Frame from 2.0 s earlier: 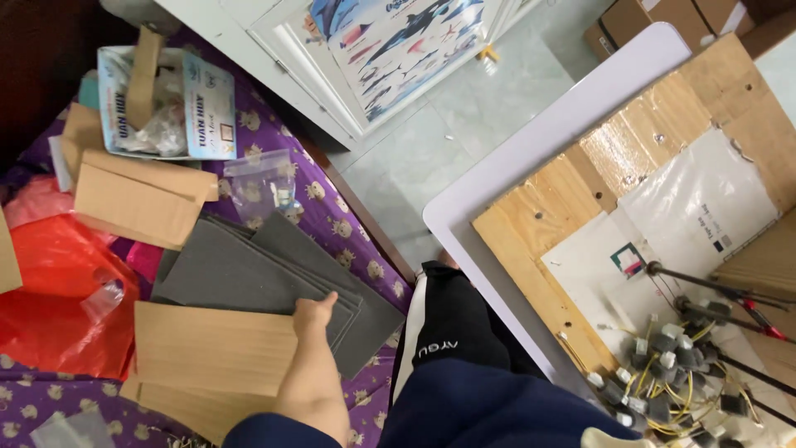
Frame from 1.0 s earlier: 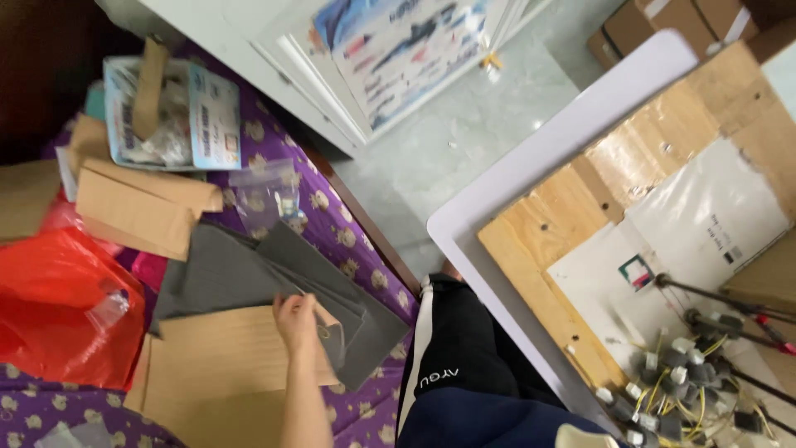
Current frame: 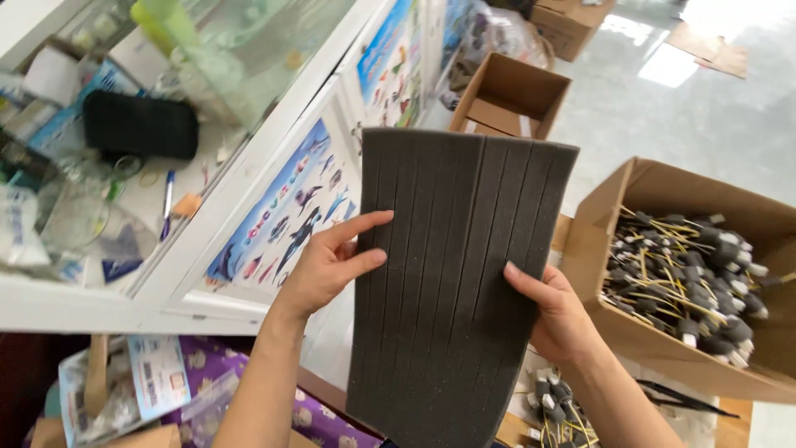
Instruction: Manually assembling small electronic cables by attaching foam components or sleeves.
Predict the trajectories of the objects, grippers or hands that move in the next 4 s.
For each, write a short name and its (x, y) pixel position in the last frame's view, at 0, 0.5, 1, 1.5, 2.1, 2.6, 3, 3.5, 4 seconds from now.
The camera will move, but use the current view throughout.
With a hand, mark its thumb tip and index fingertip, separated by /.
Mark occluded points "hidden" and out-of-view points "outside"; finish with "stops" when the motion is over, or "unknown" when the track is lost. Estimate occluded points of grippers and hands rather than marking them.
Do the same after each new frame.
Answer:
dark gray scored foam sheet: (448, 280) (423, 266) (412, 271) (399, 297) (443, 325) (434, 298) stops
yellow cable with white connectors: hidden hidden hidden hidden (603, 365) (641, 382) (664, 359) (583, 283) (563, 291)
small gray foam strip: hidden hidden hidden hidden hidden hidden hidden (499, 224) (479, 249)
left hand: (378, 256)/(378, 214) (346, 275)/(341, 211) (337, 285)/(337, 245) (368, 270)/(378, 232) (470, 241)/(475, 218) (489, 224)/(489, 225) (486, 225)/(484, 223) (507, 244)/(491, 223) (475, 259)/(461, 239)
right hand: (509, 269)/(497, 256) (499, 260)/(485, 252) (489, 286)/(484, 258) (581, 257)/(566, 242) (608, 373)/(603, 363) (654, 370)/(640, 361) (668, 359)/(651, 359) (589, 288)/(580, 277) (564, 299)/(553, 276)

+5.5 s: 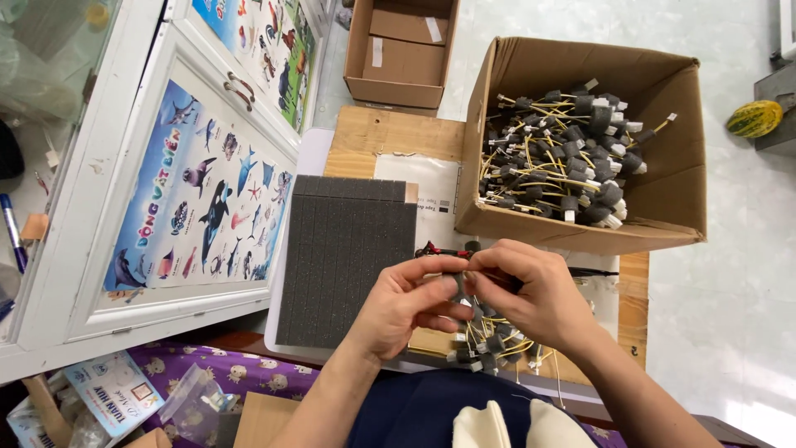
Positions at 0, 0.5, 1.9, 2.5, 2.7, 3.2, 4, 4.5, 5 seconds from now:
yellow cable with white connectors: hidden hidden (480, 291) (463, 251) (464, 255) (470, 256) (465, 257) (472, 266) (475, 285)
small gray foam strip: hidden hidden hidden hidden (416, 210) (400, 251) (451, 267) (456, 266) (462, 277)
left hand: (433, 269)/(464, 262) (424, 266)/(432, 217) (482, 332)/(480, 331) (406, 216)/(409, 199) (411, 229)/(418, 192) (403, 253)/(386, 235) (447, 262)/(444, 262) (416, 250)/(454, 254) (436, 249)/(460, 237)
right hand: (475, 280)/(475, 272) (481, 285)/(483, 283) (518, 289)/(502, 279) (462, 262)/(453, 232) (463, 264)/(464, 209) (470, 262)/(466, 253) (470, 262)/(464, 250) (481, 276)/(476, 262) (493, 295)/(484, 282)

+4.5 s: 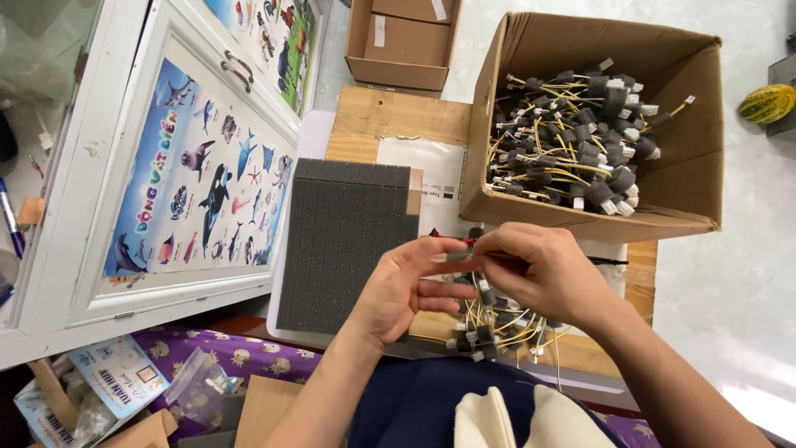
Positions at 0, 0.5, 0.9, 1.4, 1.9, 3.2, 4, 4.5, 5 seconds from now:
yellow cable with white connectors: (475, 255) (477, 274) (489, 269) (571, 160) hidden hidden hidden hidden hidden
yellow cable with white connectors: hidden hidden hidden hidden (485, 265) (463, 232) (467, 239) (471, 246) (475, 256)
small gray foam strip: (458, 255) (464, 266) (476, 270) (539, 158) hidden hidden hidden hidden hidden
small gray foam strip: hidden hidden hidden hidden (421, 218) (451, 294) (455, 251) (460, 231) (459, 253)
left hand: (417, 238)/(456, 243) (438, 237)/(463, 225) (478, 291)/(471, 200) (411, 219)/(423, 195) (416, 241)/(413, 215) (437, 298)/(435, 284) (449, 252)/(447, 253) (403, 223)/(466, 237) (459, 256)/(453, 213)
right hand: (484, 265)/(479, 251) (496, 285)/(488, 271) (496, 266)/(499, 270) (557, 168)/(562, 146) (499, 272)/(484, 259) (470, 239)/(472, 231) (474, 251)/(468, 231) (485, 252)/(483, 244) (487, 265)/(480, 256)

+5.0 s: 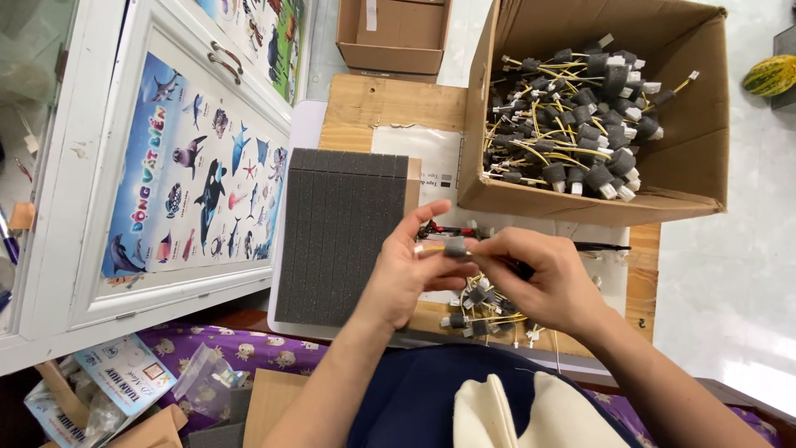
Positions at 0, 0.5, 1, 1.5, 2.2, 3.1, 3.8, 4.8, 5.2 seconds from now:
yellow cable with white connectors: (471, 251) (477, 260) (542, 200) hidden hidden hidden hidden hidden hidden
yellow cable with white connectors: hidden hidden (492, 286) (477, 261) (457, 231) (461, 232) (468, 231) (496, 260) (497, 256)
small gray foam strip: (455, 249) (464, 260) (531, 189) hidden hidden hidden hidden hidden hidden
small gray foam strip: hidden hidden hidden hidden (410, 236) (447, 250) (454, 242) (471, 257) (478, 255)
left hand: (455, 251)/(449, 207) (469, 274)/(454, 194) (484, 292)/(490, 291) (466, 285)/(470, 273) (408, 250)/(413, 222) (434, 257)/(427, 244) (441, 242)/(452, 256) (455, 253)/(465, 205) (483, 264)/(472, 208)
right hand: (484, 261)/(477, 252) (485, 258)/(488, 261) (561, 199)/(561, 211) (454, 276)/(448, 232) (462, 243)/(447, 227) (465, 241)/(460, 222) (465, 241)/(467, 231) (490, 267)/(492, 262) (508, 248)/(504, 258)

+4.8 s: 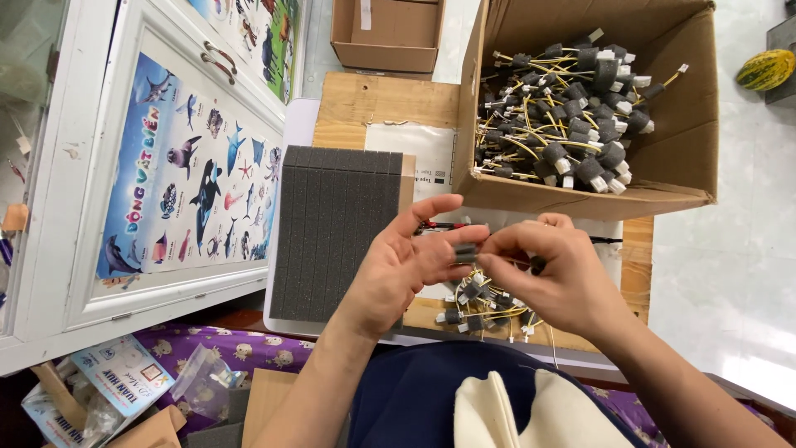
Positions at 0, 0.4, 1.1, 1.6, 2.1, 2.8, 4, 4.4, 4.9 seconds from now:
yellow cable with white connectors: (490, 256) (492, 252) (596, 175) (596, 175) (596, 175) hidden hidden hidden hidden
yellow cable with white connectors: hidden hidden (499, 263) (491, 268) (496, 233) (587, 179) stops
yellow cable with white connectors: hidden hidden hidden hidden hidden (518, 250) (456, 233) stops
small gray foam strip: hidden hidden hidden hidden hidden hidden (390, 276) (384, 280) (426, 256)
left hand: (447, 250)/(457, 202) (477, 261)/(464, 204) (499, 301)/(484, 295) (504, 319)/(506, 297) (486, 261)/(500, 266) (472, 272)/(479, 277) (391, 318)/(377, 310) (397, 293)/(385, 269) (412, 256)/(402, 240)
right hand: (485, 264)/(487, 258) (503, 243)/(499, 253) (511, 261)/(499, 269) (526, 249)/(509, 236) (512, 257)/(491, 237) (534, 221)/(515, 214) (458, 244)/(450, 215) (456, 240)/(451, 219) (460, 239)/(455, 220)

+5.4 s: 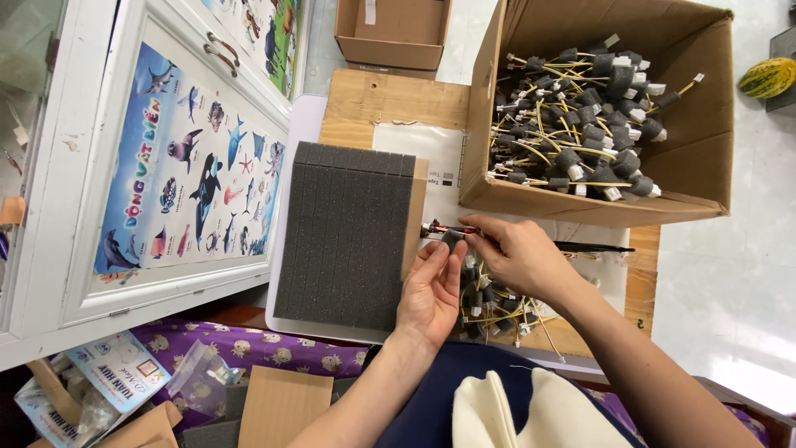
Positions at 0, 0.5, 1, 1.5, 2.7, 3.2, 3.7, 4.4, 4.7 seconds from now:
yellow cable with white connectors: (466, 230) (466, 231) (472, 234) (475, 250) (479, 265) (484, 263) (484, 256) (506, 244) (591, 151)
small gray foam strip: (450, 239) (453, 241) (453, 238) (464, 249) (465, 266) (470, 264) (471, 255) (492, 242) hidden
left hand: (442, 250)/(438, 246) (448, 242)/(444, 247) (429, 238)/(451, 261) (467, 263)/(469, 232) (457, 250)/(459, 219) (469, 269)/(479, 259) (454, 254)/(469, 206) (481, 261)/(487, 209) (462, 242)/(452, 195)
right hand: (470, 240)/(464, 219) (470, 240)/(463, 221) (473, 238)/(473, 227) (486, 257)/(484, 249) (495, 270)/(493, 255) (499, 270)/(496, 257) (494, 276)/(490, 259) (526, 236)/(520, 232) (596, 211)/(587, 205)

